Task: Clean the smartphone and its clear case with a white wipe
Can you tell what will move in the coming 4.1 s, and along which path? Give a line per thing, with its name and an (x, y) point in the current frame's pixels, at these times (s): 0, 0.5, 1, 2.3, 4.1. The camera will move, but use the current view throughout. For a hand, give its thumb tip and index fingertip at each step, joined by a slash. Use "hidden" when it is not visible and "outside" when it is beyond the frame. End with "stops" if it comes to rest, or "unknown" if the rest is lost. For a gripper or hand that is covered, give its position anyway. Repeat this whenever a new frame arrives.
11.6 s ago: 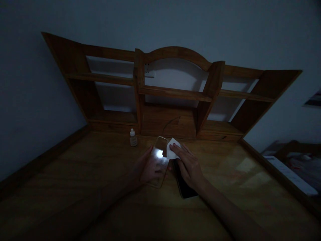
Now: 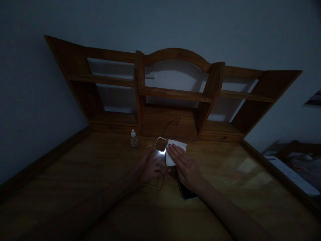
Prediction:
clear phone case: hidden hidden (163, 172) (158, 162) (161, 162)
white wipe: (175, 152) (169, 164) (163, 165) (163, 185) (168, 166)
right hand: (178, 166)/(169, 150) (172, 177)/(160, 166) (170, 175)/(159, 160) (171, 188)/(159, 194) (176, 175)/(166, 161)

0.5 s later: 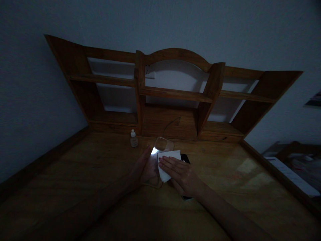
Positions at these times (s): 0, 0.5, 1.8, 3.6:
clear phone case: hidden (163, 172) (158, 162) (161, 162)
white wipe: (169, 164) (163, 165) (163, 185) (168, 166)
right hand: (172, 177)/(160, 166) (170, 175)/(159, 160) (170, 188)/(159, 194) (176, 175)/(166, 161)

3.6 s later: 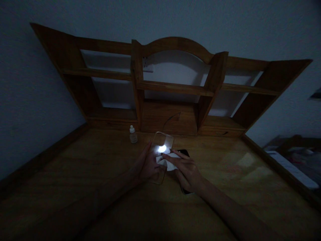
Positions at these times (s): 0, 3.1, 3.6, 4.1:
white wipe: (168, 161) (172, 150) (179, 144) (175, 147)
right hand: (176, 170)/(166, 157) (174, 162)/(169, 145) (187, 153)/(181, 137) (180, 158)/(173, 142)

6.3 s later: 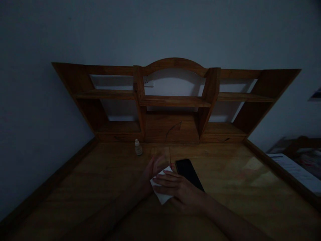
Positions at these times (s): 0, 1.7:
white wipe: (162, 185) (184, 159)
right hand: (171, 200)/(154, 190) (188, 165)/(182, 155)

